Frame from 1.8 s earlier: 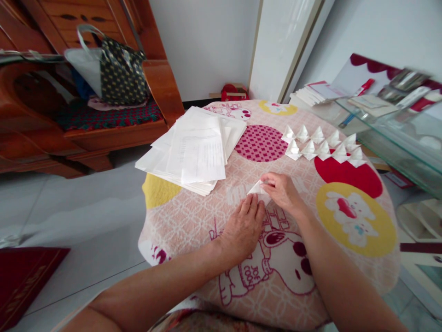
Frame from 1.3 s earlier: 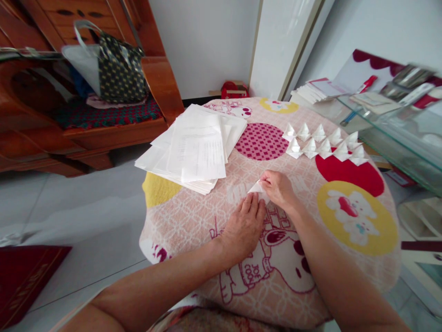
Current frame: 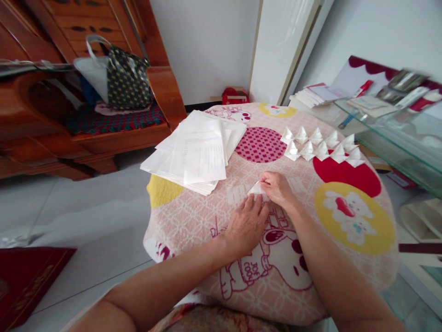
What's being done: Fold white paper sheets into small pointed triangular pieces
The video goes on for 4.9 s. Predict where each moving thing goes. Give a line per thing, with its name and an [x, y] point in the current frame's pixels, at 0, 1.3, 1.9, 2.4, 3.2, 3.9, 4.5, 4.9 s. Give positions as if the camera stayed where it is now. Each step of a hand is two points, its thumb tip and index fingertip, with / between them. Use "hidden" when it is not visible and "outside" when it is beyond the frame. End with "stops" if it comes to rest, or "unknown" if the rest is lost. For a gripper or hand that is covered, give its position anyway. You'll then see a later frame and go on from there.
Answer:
small folded white paper: [257, 189] [264, 186] [262, 185] [262, 186] [264, 185] [265, 174] stops
left hand: [265, 222]/[266, 206] [265, 179]/[260, 176] [261, 187]/[265, 176] [258, 187]/[261, 176] [255, 187]/[259, 175] [267, 180]/[262, 181] [261, 177]/[258, 174] [264, 178]/[260, 179]
right hand: [262, 183]/[260, 186] [268, 185]/[270, 190] [267, 187]/[266, 189] [265, 185]/[268, 191] [268, 184]/[273, 190] [270, 177]/[271, 183] [264, 180]/[263, 183] [269, 178]/[268, 181]

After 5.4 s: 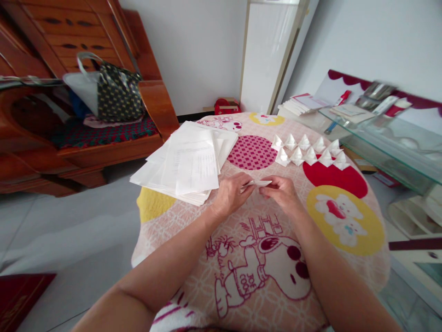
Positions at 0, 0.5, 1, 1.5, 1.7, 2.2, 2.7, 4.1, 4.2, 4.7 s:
small folded white paper: [258, 184] [262, 196] [255, 195] [254, 195] [254, 195] [253, 195] [254, 195] [257, 195] stops
left hand: [252, 185]/[249, 190] [254, 198]/[253, 201] [247, 202]/[248, 204] [246, 196]/[244, 201] [245, 195]/[242, 201] [244, 195]/[241, 199] [245, 195]/[241, 199] [247, 200]/[256, 206] [246, 199]/[256, 206] [249, 198]/[254, 201]
right hand: [258, 189]/[259, 185] [262, 197]/[261, 202] [263, 201]/[264, 210] [263, 197]/[265, 204] [262, 195]/[265, 202] [261, 196]/[262, 200] [262, 195]/[262, 200] [261, 197]/[265, 200] [260, 198]/[264, 199] [263, 200]/[264, 200]

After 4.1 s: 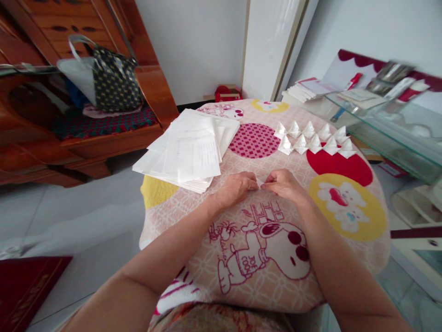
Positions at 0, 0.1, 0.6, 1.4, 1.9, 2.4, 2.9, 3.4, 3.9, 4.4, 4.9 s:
small folded white paper: [259, 184] [259, 184] [259, 185] [260, 178] [257, 171] [256, 186] [256, 187] [258, 192] [257, 190] [254, 187] [253, 184]
left hand: [248, 188]/[257, 194] [248, 188]/[257, 194] [251, 186]/[255, 189] [255, 181]/[248, 180] [267, 180]/[255, 177] [262, 175]/[258, 181] [258, 178]/[258, 180] [257, 182]/[256, 184] [254, 179]/[253, 181] [253, 175]/[250, 176] [252, 172]/[248, 173]
right hand: [263, 186]/[266, 189] [261, 186]/[266, 188] [264, 189]/[265, 188] [266, 184]/[267, 181] [261, 174]/[262, 183] [259, 185]/[261, 190] [258, 188]/[260, 191] [260, 190]/[264, 195] [259, 190]/[263, 193] [252, 186]/[260, 190] [255, 182]/[257, 188]

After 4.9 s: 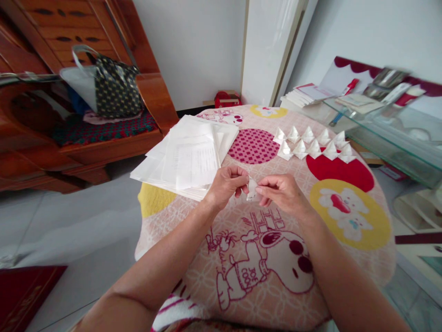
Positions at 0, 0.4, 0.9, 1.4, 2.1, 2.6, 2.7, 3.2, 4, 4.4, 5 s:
small folded white paper: [253, 192] [253, 192] [254, 193] [253, 197] [253, 193] [252, 187] [250, 184] [250, 182] [250, 182] [249, 185] [253, 195]
left hand: [251, 179]/[247, 180] [250, 181]/[247, 180] [257, 181]/[254, 182] [262, 182]/[249, 190] [260, 179]/[246, 187] [261, 183]/[251, 189] [257, 179]/[248, 187] [257, 177]/[249, 185] [258, 182]/[252, 185] [253, 183]/[248, 187] [255, 187]/[252, 197]
right hand: [255, 190]/[257, 195] [256, 190]/[260, 199] [257, 190]/[261, 201] [254, 193]/[262, 205] [253, 190]/[260, 199] [257, 186]/[260, 196] [259, 181]/[261, 195] [260, 187]/[265, 197] [260, 186]/[262, 194] [263, 194]/[263, 201] [265, 203]/[263, 210]

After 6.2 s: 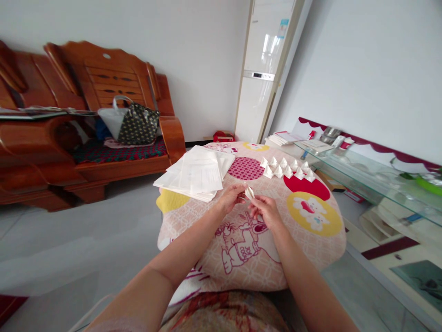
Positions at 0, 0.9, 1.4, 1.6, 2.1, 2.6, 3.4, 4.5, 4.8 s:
left hand: [250, 185]/[250, 192] [249, 186]/[247, 193] [250, 187]/[249, 194] [249, 187]/[248, 194] [250, 187]/[249, 193] [250, 194]/[249, 198] stops

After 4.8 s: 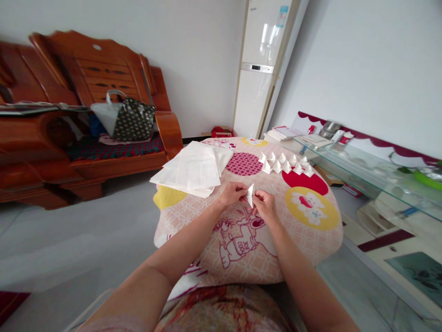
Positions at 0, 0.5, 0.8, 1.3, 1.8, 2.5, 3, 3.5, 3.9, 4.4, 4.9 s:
left hand: [251, 192]/[250, 194] [252, 187]/[250, 196] [252, 191]/[250, 196] [252, 192]/[249, 195] [252, 190]/[247, 192] [247, 178]/[247, 193] [250, 186]/[245, 197] [252, 188]/[245, 195] [250, 190]/[245, 195] [253, 186]/[247, 198] [256, 189]/[245, 200]
right hand: [250, 196]/[250, 199] [251, 195]/[254, 203] [252, 194]/[255, 203] [251, 193]/[251, 200] [253, 190]/[252, 198] [250, 194]/[251, 201] [251, 194]/[253, 202] [248, 197]/[252, 207] [246, 200]/[251, 210] [250, 195]/[253, 205] [253, 193]/[254, 202]

